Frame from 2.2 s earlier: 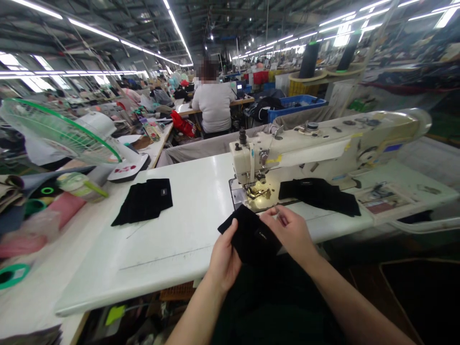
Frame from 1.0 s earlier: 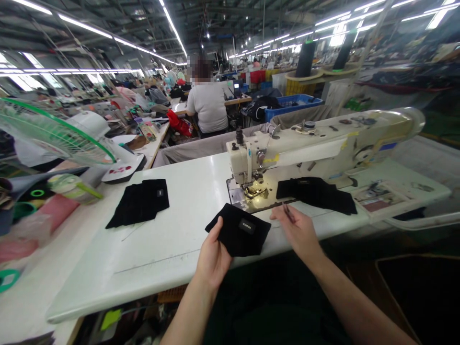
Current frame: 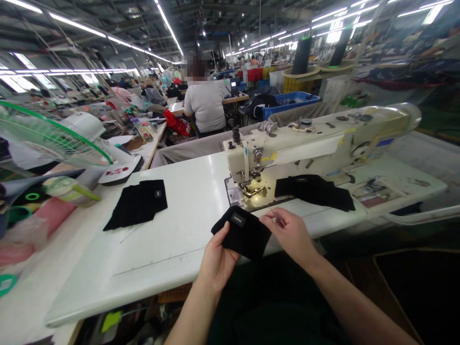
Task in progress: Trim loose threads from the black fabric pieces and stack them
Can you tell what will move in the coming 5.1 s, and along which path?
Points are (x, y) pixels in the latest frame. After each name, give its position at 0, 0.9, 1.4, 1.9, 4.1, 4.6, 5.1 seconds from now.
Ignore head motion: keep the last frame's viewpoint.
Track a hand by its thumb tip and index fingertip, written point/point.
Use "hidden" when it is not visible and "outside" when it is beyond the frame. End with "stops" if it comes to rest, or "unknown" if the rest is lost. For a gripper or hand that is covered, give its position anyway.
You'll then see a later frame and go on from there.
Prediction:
black fabric piece with label: (242, 232) (242, 231) (244, 231) (234, 225) (310, 212) (336, 241) (364, 249)
black fabric piece with label: (304, 186) (304, 186) (304, 186) (304, 186) (304, 186) (311, 174) (343, 164)
small metal thread snips: (278, 221) (280, 225) (288, 220) (296, 216) (351, 200) (385, 215) (415, 226)
left hand: (230, 224)/(238, 216) (231, 223)/(238, 215) (232, 223)/(239, 216) (220, 221)/(227, 211) (283, 211)/(279, 207) (279, 183)/(275, 182) (290, 181)/(288, 182)
right hand: (264, 214)/(266, 221) (265, 219)/(267, 222) (270, 217)/(273, 224) (287, 212)/(290, 224) (330, 203)/(331, 200) (366, 216)/(358, 222) (393, 227)/(383, 234)

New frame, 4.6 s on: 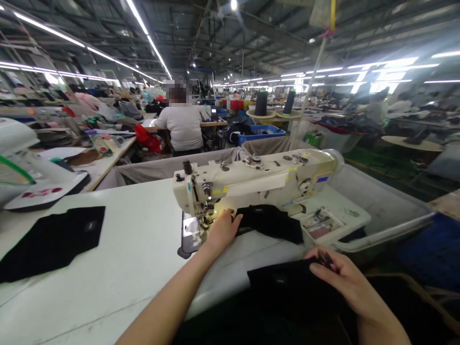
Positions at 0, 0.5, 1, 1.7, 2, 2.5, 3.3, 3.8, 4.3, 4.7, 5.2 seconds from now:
black fabric piece with label: (291, 287) (316, 296) (304, 268) (270, 214) stops
black fabric piece with label: (260, 216) (277, 213) (260, 265) (221, 280) (208, 294) (197, 302) outside outside (230, 238) (232, 244) (208, 336)
small metal thread snips: (326, 260) (349, 273) (320, 237) (263, 254) (261, 243) (248, 262) (257, 297) (260, 284) (273, 239) (262, 259) (259, 288)
left hand: (240, 216)/(237, 215) (248, 217)/(245, 218) (227, 252)/(224, 247) (220, 252)/(222, 243) (210, 256)/(214, 242) (205, 266)/(211, 257) (199, 304)/(217, 287) (205, 284)/(219, 272) (211, 247)/(220, 240) (209, 254)/(220, 247) (193, 284)/(208, 272)
right hand: (309, 262)/(307, 267) (332, 275)/(327, 280) (307, 236)/(303, 236) (243, 250)/(242, 248) (246, 244)/(240, 248) (234, 255)/(235, 264) (239, 291)/(240, 294) (248, 273)/(247, 280) (259, 234)/(256, 246) (250, 252)/(248, 256) (241, 292)/(244, 300)

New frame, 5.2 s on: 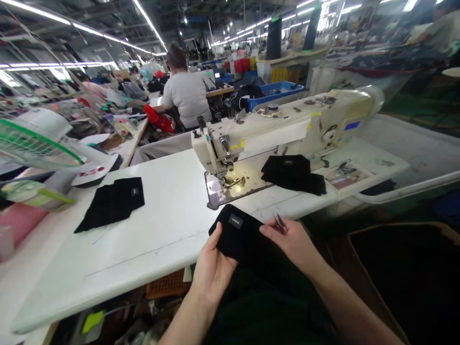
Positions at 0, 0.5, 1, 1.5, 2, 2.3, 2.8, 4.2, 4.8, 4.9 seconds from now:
black fabric piece with label: (241, 236) (221, 241) (209, 249) (197, 242) (193, 243) (190, 244) (218, 221) stops
small metal thread snips: (280, 224) (264, 236) (254, 220) (231, 235) (236, 234) (239, 233) (244, 232) (242, 244) stops
left hand: (222, 224)/(232, 216) (204, 208)/(206, 208) (215, 221)/(218, 223) (194, 202)/(195, 208) (192, 207)/(190, 213) (196, 211)/(196, 215) (221, 187)/(222, 189) (220, 193)/(224, 189) stops
right hand: (263, 227)/(266, 234) (244, 240)/(249, 248) (238, 219)/(238, 226) (218, 243)/(223, 250) (226, 218)/(215, 217) (225, 229)/(220, 230) (232, 232)/(231, 225) (243, 234)/(231, 231) stops

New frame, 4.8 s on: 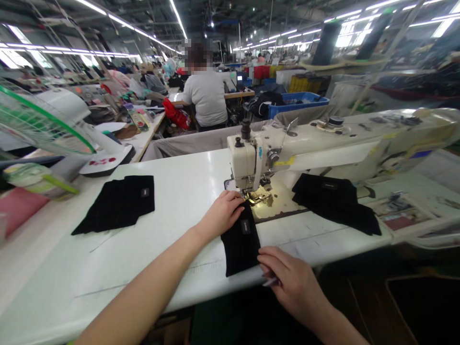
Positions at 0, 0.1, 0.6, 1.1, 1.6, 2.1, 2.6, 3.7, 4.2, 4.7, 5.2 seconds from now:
black fabric piece with label: (241, 240) (241, 239) (241, 236) (240, 228) (239, 224) (238, 221) (237, 213) (233, 200) (231, 193) (228, 187) (225, 180)
small metal thread snips: (271, 281) (270, 280) (270, 279) (275, 291) (272, 285) (269, 275) (267, 262) (259, 237) (257, 228) (260, 235) (260, 234)
left hand: (243, 208)/(248, 203) (243, 208)/(248, 203) (242, 207)/(248, 202) (246, 276)/(259, 262) (246, 275)/(260, 261) (247, 271)/(259, 255) (248, 262)/(256, 247) (244, 239)/(251, 227) (243, 227)/(249, 217) (241, 216)/(247, 209) (240, 208)/(246, 202)
right hand: (270, 267)/(257, 260) (269, 267)/(257, 260) (270, 266)/(256, 257) (270, 272)/(259, 261) (268, 269)/(257, 261) (268, 263)/(257, 257) (269, 255)/(256, 249) (260, 233)/(250, 228) (257, 225)/(249, 218) (264, 234)/(254, 222) (263, 234)/(254, 223)

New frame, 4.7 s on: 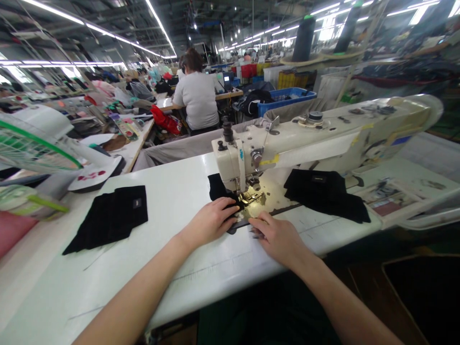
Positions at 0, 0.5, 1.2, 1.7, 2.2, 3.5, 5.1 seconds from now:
black fabric piece with label: (221, 191) (217, 183) (216, 182) (214, 184) (226, 227) (220, 241) (226, 243)
left hand: (236, 218)/(241, 210) (234, 210)/(240, 204) (234, 207)/(239, 200) (229, 205)/(234, 198) (243, 259)/(248, 247) (206, 205)/(207, 204) (208, 225)/(210, 218)
right hand: (260, 233)/(249, 223) (259, 233)/(250, 224) (259, 233)/(250, 225) (258, 231)/(250, 225) (246, 231)/(249, 234) (239, 237)/(241, 232) (238, 244)/(237, 237)

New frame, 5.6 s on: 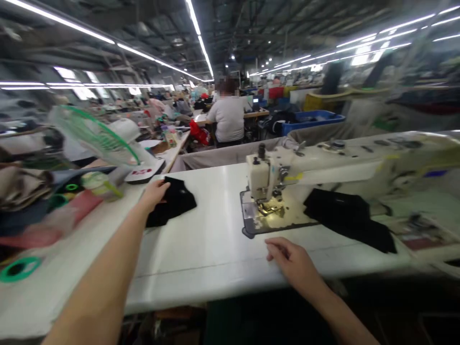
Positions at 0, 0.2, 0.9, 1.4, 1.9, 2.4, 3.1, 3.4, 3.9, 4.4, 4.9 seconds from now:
black fabric piece with label: (336, 206) (336, 206) (329, 213) (273, 250) (256, 247) (258, 254) (258, 245) (258, 244) (259, 245) (258, 243) (257, 235)
small metal thread snips: hidden hidden hidden (312, 259) (304, 269) (297, 290) (292, 285) (292, 284) (289, 284) (286, 280) (288, 291)
left hand: (174, 185)/(173, 183) (181, 188)/(175, 185) (255, 222)/(263, 235) (264, 239)/(265, 229) (249, 210)/(248, 213) (260, 216)/(261, 214) (258, 213)/(262, 212) (258, 213)/(262, 212) (257, 213)/(263, 213) (257, 212)/(261, 210) (268, 275)/(277, 267)
right hand: (270, 246)/(266, 246) (316, 221)/(309, 218) (344, 222)/(339, 212) (293, 253)/(289, 242) (284, 263)/(279, 264) (283, 284)/(276, 278) (287, 274)/(275, 268) (287, 273)/(275, 268) (286, 272)/(276, 268) (289, 273)/(275, 268) (290, 283)/(274, 267)

